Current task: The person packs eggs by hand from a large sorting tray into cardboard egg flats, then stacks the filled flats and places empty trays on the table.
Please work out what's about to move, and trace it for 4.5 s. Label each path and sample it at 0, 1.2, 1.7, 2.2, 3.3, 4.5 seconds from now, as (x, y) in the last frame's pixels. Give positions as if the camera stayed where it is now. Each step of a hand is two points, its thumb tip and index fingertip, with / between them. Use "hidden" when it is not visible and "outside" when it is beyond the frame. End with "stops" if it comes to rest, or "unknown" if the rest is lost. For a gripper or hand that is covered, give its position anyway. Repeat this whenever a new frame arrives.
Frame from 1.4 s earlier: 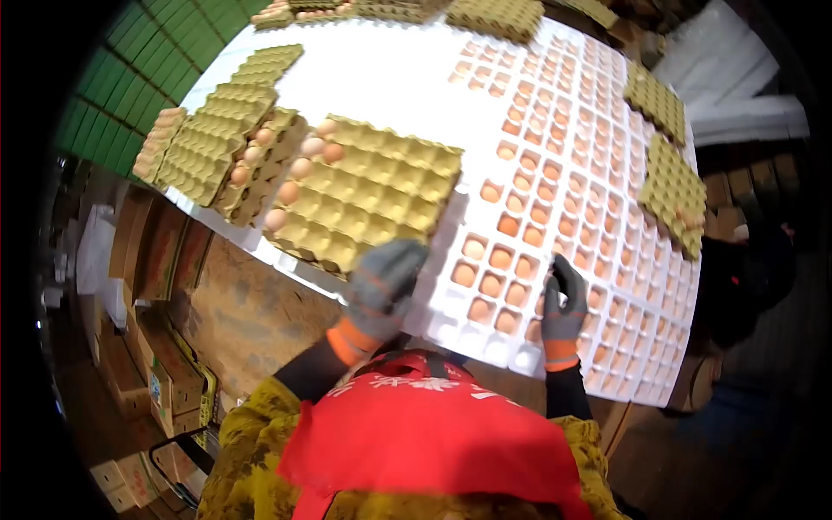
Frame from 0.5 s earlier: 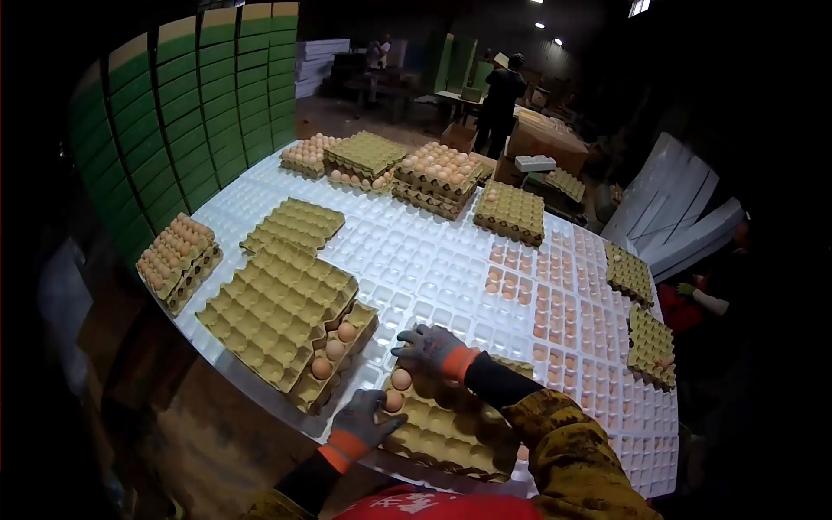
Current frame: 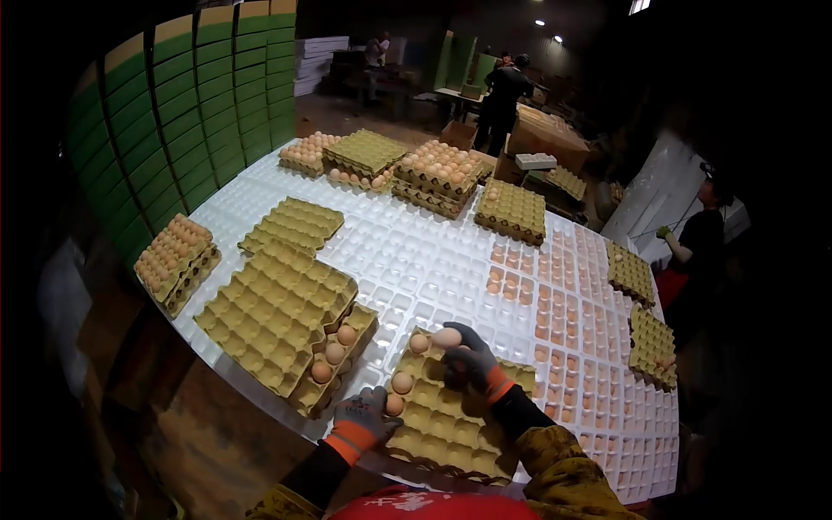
cardboard egg flat: (455, 413) (455, 413) (455, 413) (455, 413) (466, 402) (283, 297)
handful of brown eggs: (446, 341) (556, 436) (598, 508) (589, 496) hidden hidden
handful of brown eggs: (395, 400) (392, 376) (570, 491) (545, 487) hidden hidden
left hand: (403, 423)/(381, 399) (385, 384)/(399, 366) (565, 505)/(577, 484) (548, 500)/(555, 486) (403, 413)/(382, 387) (441, 480)/(456, 453)
right hand: (449, 348)/(444, 326) (576, 429)/(555, 423) (598, 512)/(605, 500) (597, 501)/(594, 490) (527, 441)/(538, 414) (499, 478)/(502, 459)

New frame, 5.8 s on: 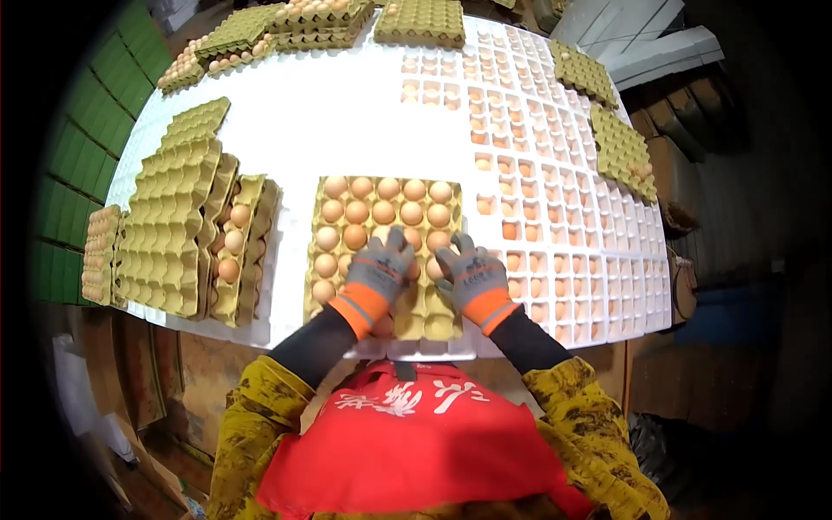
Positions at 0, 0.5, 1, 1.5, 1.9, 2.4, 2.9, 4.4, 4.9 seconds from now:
handful of brown eggs: (439, 263) (435, 116) stops
handful of brown eggs: (406, 263) (370, 121) (362, 109) stops
handful of brown eggs: hidden hidden hidden (432, 197) (448, 233) (439, 204) (441, 190) (426, 105) (418, 103)
handful of brown eggs: hidden hidden hidden (409, 197) (413, 235) (421, 197) (408, 183) (360, 106) (361, 99)
left hand: (406, 281)/(406, 253) (380, 130)/(370, 113) (354, 98)/(352, 85) (358, 141)/(364, 130) (416, 244)/(419, 220) (428, 227)/(430, 210) (413, 204)/(417, 186) (342, 107)/(341, 93) (323, 199)/(328, 173)
right hand: (440, 284)/(443, 251) (428, 121)/(438, 105) (442, 96)/(442, 89) (461, 155)/(460, 139) (443, 245)/(446, 217) (436, 223)/(446, 197) (441, 211)/(445, 186) (446, 109)/(447, 97) (444, 189)/(441, 168)

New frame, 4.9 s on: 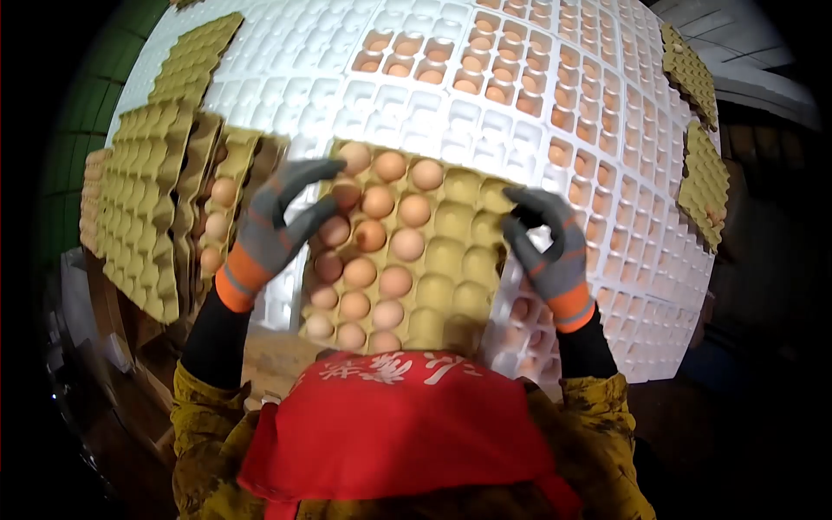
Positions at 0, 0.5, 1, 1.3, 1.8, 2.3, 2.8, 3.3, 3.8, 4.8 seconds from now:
handful of brown eggs: (387, 313) (383, 349) (402, 340) (403, 328) (409, 249) (498, 117) (495, 126) stops
handful of brown eggs: (354, 307) (351, 338) (342, 329) (347, 319) (340, 240) (406, 99) (402, 98) (392, 101) stops
handful of brown eggs: hidden hidden hidden hidden hidden (415, 210) (415, 210) (415, 210) (407, 243) (440, 168)
handful of brown eggs: hidden hidden hidden hidden hidden (378, 202) (378, 202) (378, 202) (367, 237) (383, 166)
left hand: (325, 208)/(336, 166) (350, 360)/(358, 341) (357, 347)/(355, 331) (348, 332)/(345, 301) (346, 272)/(356, 261) (412, 94)/(406, 93) (401, 92)/(408, 74) (343, 128)/(345, 103) (362, 258)/(362, 235) (392, 197)/(399, 159)
right hand: (507, 226)/(512, 193) (379, 368)/(382, 349) (400, 356)/(401, 321) (396, 350)/(392, 313) (391, 299)/(393, 279) (503, 113)/(504, 105) (507, 113)/(501, 101) (526, 150)/(533, 122) (403, 271)/(410, 248) (428, 209)/(444, 164)

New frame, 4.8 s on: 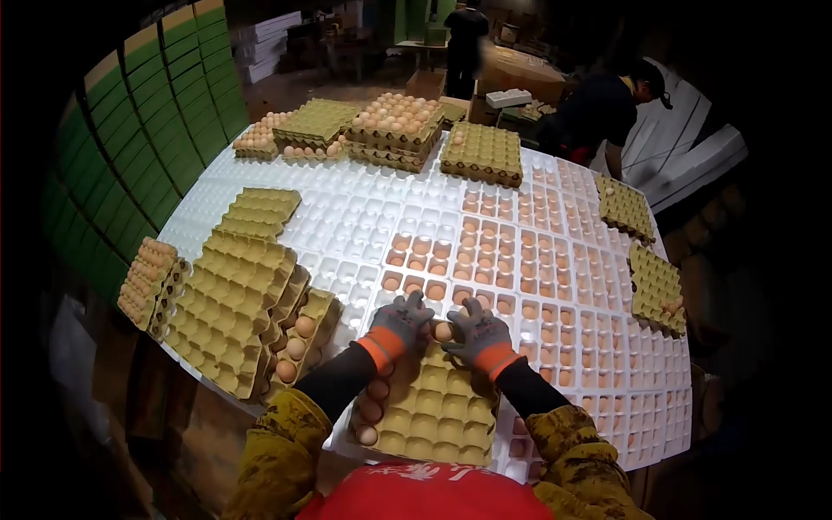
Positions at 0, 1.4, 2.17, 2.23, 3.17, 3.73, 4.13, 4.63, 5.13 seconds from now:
cardboard egg flat: (426, 396) (426, 396) (426, 396) (443, 394) (609, 411) stops
handful of brown eggs: (451, 325) (478, 318) hidden hidden hidden hidden hidden hidden hidden
handful of brown eggs: (416, 325) (410, 306) hidden hidden hidden hidden hidden hidden hidden
handful of brown eggs: hidden hidden (377, 414) (386, 422) (606, 446) (606, 439) (597, 412) (612, 375) (465, 380)
large brown egg: hidden hidden hidden hidden (609, 400) (609, 400) (633, 382) (608, 356) (604, 348)
left hand: (424, 341)/(428, 318) (396, 286)/(404, 277) (366, 368)/(388, 368) (376, 374)/(411, 374) (594, 460)/(603, 437) (594, 446)/(598, 428) (599, 408)/(595, 385) (601, 378)/(594, 369) (465, 365)/(470, 375)
right hand: (448, 345)/(455, 318) (500, 305)/(492, 295) (485, 393)/(492, 385) (493, 394)/(500, 386) (639, 414)/(642, 401) (641, 396)/(630, 387) (632, 389)/(625, 372) (611, 363)/(611, 340) (604, 357)/(609, 339)

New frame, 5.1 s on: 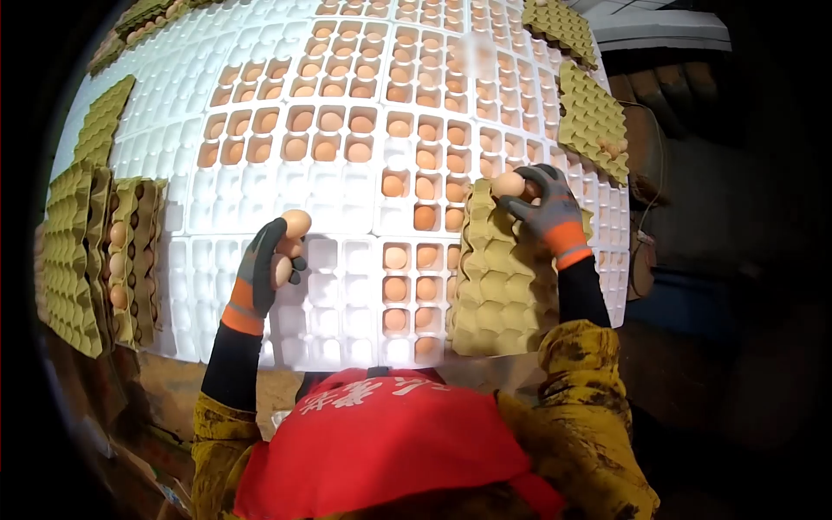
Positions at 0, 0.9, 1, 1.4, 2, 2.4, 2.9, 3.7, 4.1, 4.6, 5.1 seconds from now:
cardboard egg flat: (510, 276) (510, 276) (510, 276) (510, 276) (510, 276) (510, 276) (510, 276) (510, 276) (510, 276) (510, 276) (526, 270)
handful of brown eggs: (289, 244) (336, 167) (335, 171) (324, 176) (312, 167) hidden hidden hidden hidden hidden hidden
large brown egg: (510, 186) (403, 167) (397, 176) (417, 218) (513, 319) (627, 365) (557, 354) hidden hidden hidden hidden
left hand: (281, 223)/(300, 234) (357, 184)/(347, 160) (353, 179)/(346, 156) (329, 181)/(322, 152) (307, 160)/(308, 138) (459, 230)/(462, 197) (619, 299)/(630, 290) (605, 278)/(613, 263) (604, 281)/(614, 267) (617, 292)/(627, 280) (466, 292)/(442, 264)
right hand: (509, 199)/(519, 172) (396, 178)/(416, 159) (392, 188)/(414, 166) (420, 233)/(424, 216) (506, 338)/(512, 308) (618, 372)/(624, 357) (556, 355)/(555, 349) (502, 249)/(512, 238) (498, 241)/(500, 230) (608, 353)/(612, 346) (560, 313)/(581, 294)

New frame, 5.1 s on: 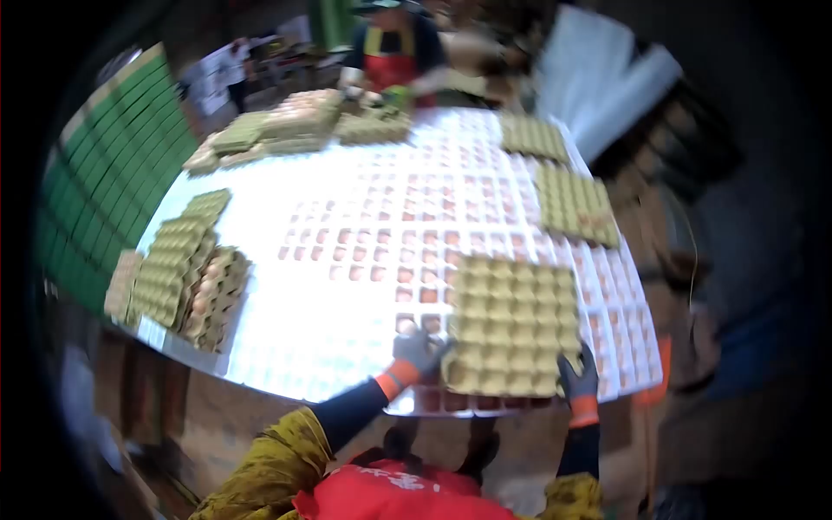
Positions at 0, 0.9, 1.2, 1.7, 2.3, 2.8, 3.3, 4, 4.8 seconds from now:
cardboard egg flat: (512, 325) (136, 263) (161, 267) (169, 274) (132, 271) (112, 285) stops
stack of empty egg flats: hidden hidden hidden (169, 283) (137, 272) (118, 289) (126, 291) stops
left hand: (451, 340)/(436, 325) (106, 292)/(110, 283) (134, 286)/(137, 278) (169, 344)/(165, 333) (116, 322)/(122, 308) (107, 308)/(115, 308) (130, 279)/(137, 266) (447, 384)/(458, 361) (459, 347)/(462, 331)
right hand: (559, 362)/(581, 342) (158, 304)/(167, 260) (153, 303)/(171, 273) (191, 225)/(204, 207) (132, 240)/(139, 217) (186, 285)/(194, 270) (198, 348)/(206, 334) (484, 381)/(481, 360) (490, 348)/(491, 339)

